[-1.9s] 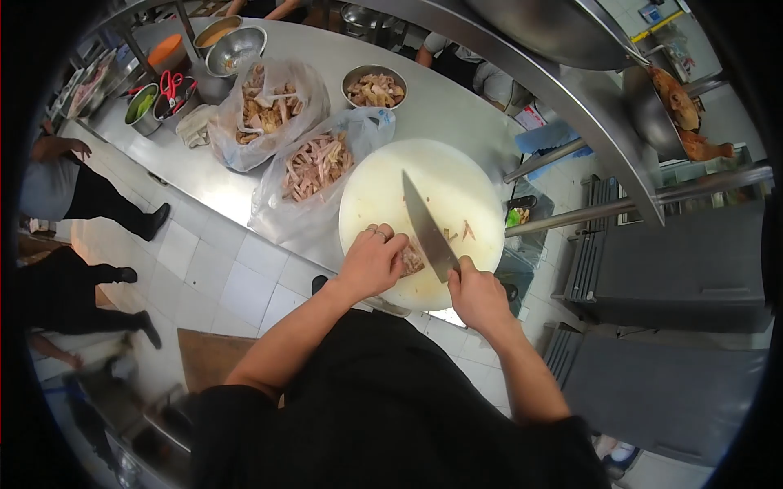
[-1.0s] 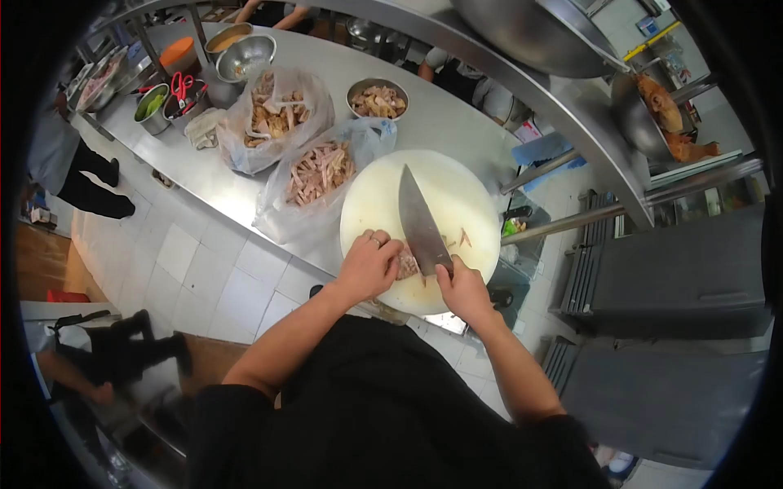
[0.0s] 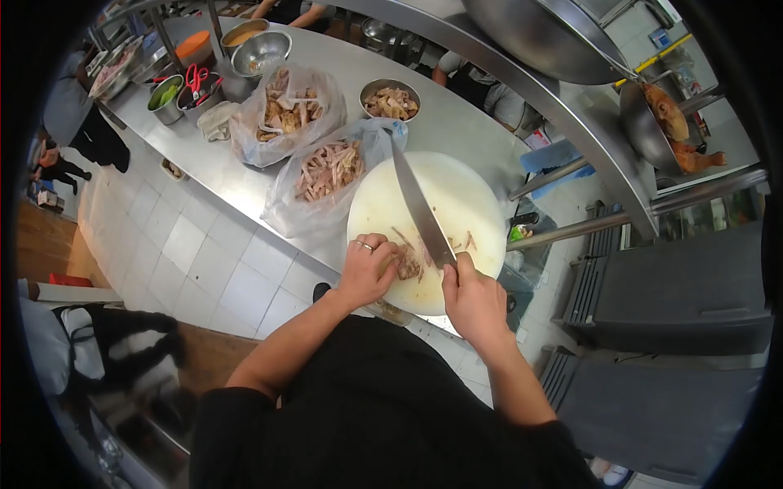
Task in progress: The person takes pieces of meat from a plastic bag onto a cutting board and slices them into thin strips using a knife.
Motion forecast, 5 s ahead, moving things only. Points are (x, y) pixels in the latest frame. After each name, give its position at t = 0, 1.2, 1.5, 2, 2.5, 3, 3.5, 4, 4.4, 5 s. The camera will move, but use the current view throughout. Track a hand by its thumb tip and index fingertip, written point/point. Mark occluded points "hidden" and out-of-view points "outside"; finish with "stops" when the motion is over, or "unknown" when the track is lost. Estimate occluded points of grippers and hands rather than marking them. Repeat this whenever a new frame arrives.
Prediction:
large chef's knife: (425, 216) (415, 248) (420, 247) (410, 247) (434, 214) (417, 225) (410, 235) (419, 223) (405, 245) (414, 225)
left hand: (394, 262)/(396, 253) (389, 265)/(386, 256) (398, 268)/(398, 260) (397, 275)/(398, 264) (384, 272)/(382, 260) (398, 276)/(401, 262) (376, 264)/(371, 251) (394, 273)/(398, 263) (371, 266)/(369, 255) (382, 264)/(379, 255)
right hand: (445, 272)/(455, 270) (432, 286)/(442, 282) (443, 282)/(452, 281) (430, 283)/(440, 283) (448, 276)/(457, 272) (429, 266)/(436, 263) (431, 281)/(441, 267) (433, 263)/(441, 266) (429, 284)/(435, 271) (434, 274)/(444, 269)

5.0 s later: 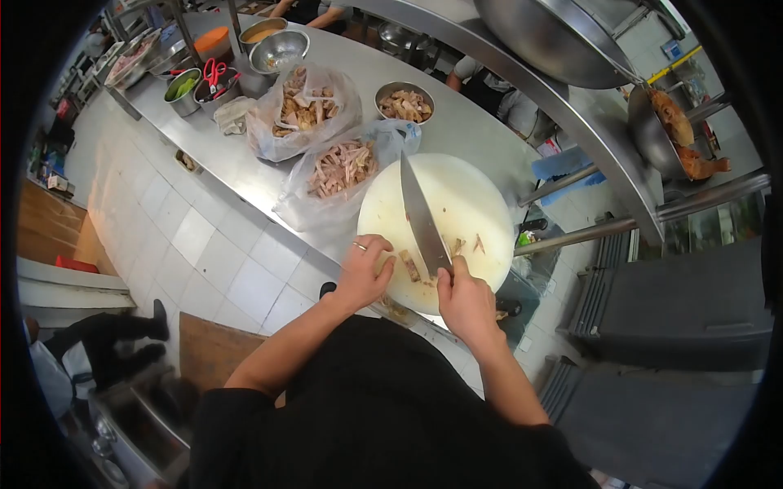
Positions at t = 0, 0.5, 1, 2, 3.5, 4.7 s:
large chef's knife: (425, 224) (411, 241) (427, 213) (445, 236) (440, 230) (451, 231)
piece of cooked meat: (410, 265) (407, 266) (407, 263) (425, 256) (419, 256) (431, 265)
left hand: (391, 261)/(388, 252) (398, 266)/(398, 258) (375, 259)/(372, 250) (416, 262)/(417, 252) (410, 265)/(412, 254) (425, 267)/(432, 258)
right hand: (442, 272)/(452, 268) (429, 279)/(439, 270) (430, 281)/(440, 277) (459, 282)/(468, 285) (452, 274)/(459, 274) (462, 270)/(471, 270)

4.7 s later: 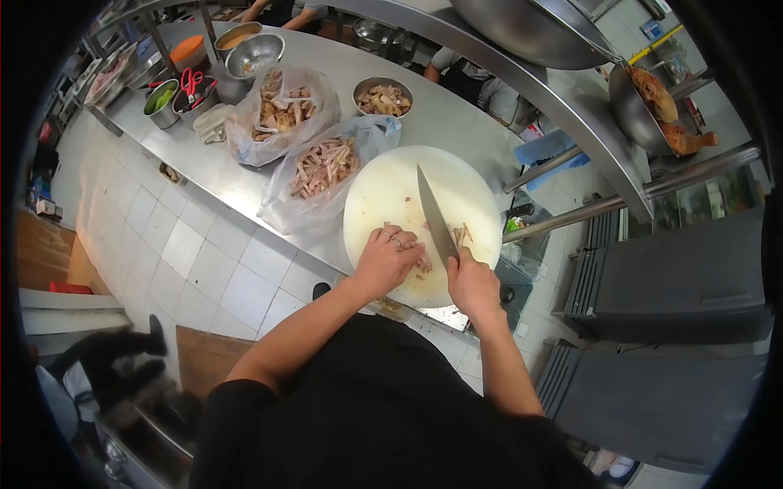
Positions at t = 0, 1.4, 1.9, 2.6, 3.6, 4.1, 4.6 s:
large chef's knife: (437, 222) (441, 222) (447, 219) (469, 199) (452, 204) (477, 220) (468, 265)
piece of cooked meat: (420, 258) (431, 252) (432, 251) (433, 249) (437, 250) (437, 250) (422, 256)
left hand: (413, 260)/(420, 251) (418, 250)/(417, 243) (411, 245)/(411, 235) (410, 244)/(409, 234) (401, 239)/(397, 221) (429, 288)/(416, 225) (439, 285)/(434, 228)
right hand: (451, 260)/(460, 260) (460, 268)/(470, 269) (467, 262)/(475, 263) (477, 250)/(484, 254) (460, 262)/(468, 262) (483, 262)/(489, 261) (472, 296)/(469, 302)

